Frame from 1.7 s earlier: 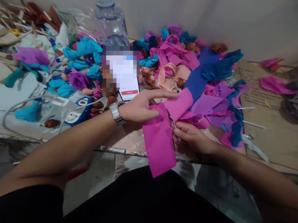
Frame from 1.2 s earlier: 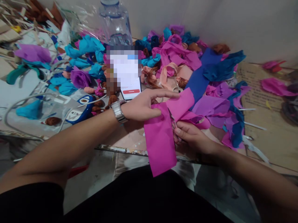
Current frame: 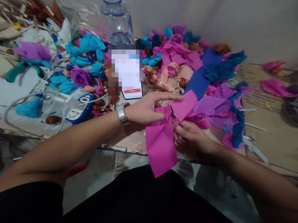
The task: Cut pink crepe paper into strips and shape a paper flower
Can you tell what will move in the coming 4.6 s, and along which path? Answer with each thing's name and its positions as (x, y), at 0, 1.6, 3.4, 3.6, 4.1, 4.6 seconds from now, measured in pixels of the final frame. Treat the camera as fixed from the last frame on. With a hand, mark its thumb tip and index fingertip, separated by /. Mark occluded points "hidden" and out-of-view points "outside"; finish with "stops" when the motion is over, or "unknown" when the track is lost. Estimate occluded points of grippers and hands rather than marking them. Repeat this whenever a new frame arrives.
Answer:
long pink crepe paper strip: (161, 141) (160, 135) (195, 113) (194, 114) (195, 113) (184, 105)
folded pink crepe paper sheet: (185, 105) (179, 95) (187, 69) (190, 68) stops
pink thread snips: (175, 121) (176, 119) (204, 48) (191, 70) (194, 76) (195, 76)
left hand: (163, 116)/(187, 100) (168, 112)/(185, 87) (162, 100)/(163, 98) (158, 96)/(159, 96) (157, 96)/(159, 97) unknown
right hand: (174, 128)/(177, 136) (177, 127)/(175, 134) (203, 54)/(202, 57) (193, 70)/(194, 69) (203, 75)/(197, 75) (211, 110)/(206, 107)

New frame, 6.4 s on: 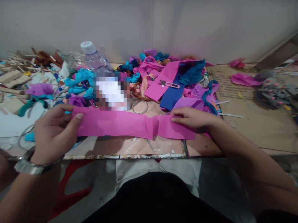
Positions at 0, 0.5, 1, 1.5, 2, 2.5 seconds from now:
long pink crepe paper strip: (133, 125) (114, 117) (128, 117) (118, 119) stops
right hand: (172, 119)/(175, 122) (172, 117)/(172, 117) (168, 123)/(164, 119) (164, 124)/(160, 121) (165, 121)/(161, 111) (166, 117)/(164, 109)

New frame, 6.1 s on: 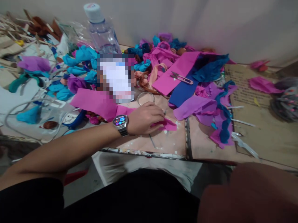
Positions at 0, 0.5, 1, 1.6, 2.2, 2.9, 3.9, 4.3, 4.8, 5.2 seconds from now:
left hand: (165, 126)/(168, 122) (165, 127)/(168, 122) (163, 124)/(163, 122) (158, 125)/(168, 116) (158, 128)/(169, 113) (158, 128)/(167, 113) (161, 131)/(168, 119) (161, 130)/(169, 122) (159, 131)/(169, 122) (158, 130)/(167, 124)

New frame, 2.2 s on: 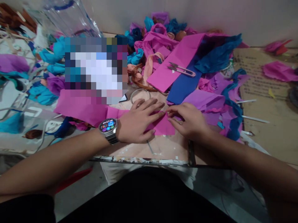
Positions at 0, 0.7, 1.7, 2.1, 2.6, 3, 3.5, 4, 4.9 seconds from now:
left hand: (155, 131)/(167, 113) (155, 130)/(165, 113) (158, 134)/(166, 120) (158, 134)/(167, 123) (156, 134)/(167, 124) (155, 133)/(165, 125) (156, 122)/(163, 114) (155, 123)/(165, 114) (155, 114)/(157, 112)
right hand: (169, 118)/(166, 113) (169, 119)/(165, 117) (169, 119)/(165, 118) (178, 119)/(166, 113) (179, 118)/(166, 111) (178, 118)/(166, 113) (174, 121)/(166, 124) (173, 122)/(169, 126) (172, 116)/(168, 112)

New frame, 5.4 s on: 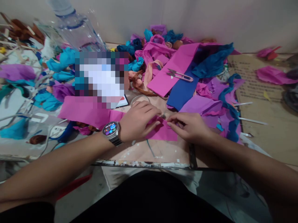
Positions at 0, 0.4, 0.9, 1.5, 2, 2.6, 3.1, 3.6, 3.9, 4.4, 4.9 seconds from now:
light purple crepe paper piece: (201, 105) (201, 105) (202, 103) (196, 103) (206, 101) stops
left hand: (160, 122)/(161, 116) (163, 120)/(163, 120) (164, 112)/(164, 113) (163, 114)/(166, 113) (165, 115)/(172, 109) (167, 114)/(169, 114) (168, 115)/(169, 114) (166, 114)/(167, 116) (166, 117)/(167, 118) (165, 118)/(167, 119) (162, 118)/(165, 118)
right hand: (169, 124)/(167, 122) (168, 124)/(166, 121) (177, 118)/(176, 114) (195, 102)/(188, 100) (173, 120)/(175, 124) (170, 124)/(175, 125) (172, 123)/(175, 125) (172, 124)/(172, 123) (172, 125)/(170, 124) (173, 127)/(170, 125) (176, 128)/(171, 127)

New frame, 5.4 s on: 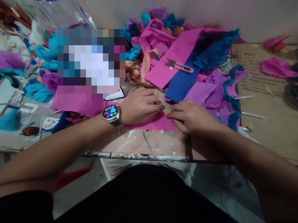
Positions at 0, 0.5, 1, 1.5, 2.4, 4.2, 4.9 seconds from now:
left hand: (159, 111)/(161, 110) (161, 111)/(162, 110) (161, 112)/(159, 112) (160, 122)/(165, 113) (155, 133)/(161, 115) (157, 129)/(162, 111) (159, 128)/(163, 109)
right hand: (174, 117)/(167, 119) (173, 117)/(166, 119) (169, 118)/(164, 118) (169, 119)/(164, 117) (168, 119)/(162, 116) (172, 124)/(174, 128) (171, 126)/(179, 130)

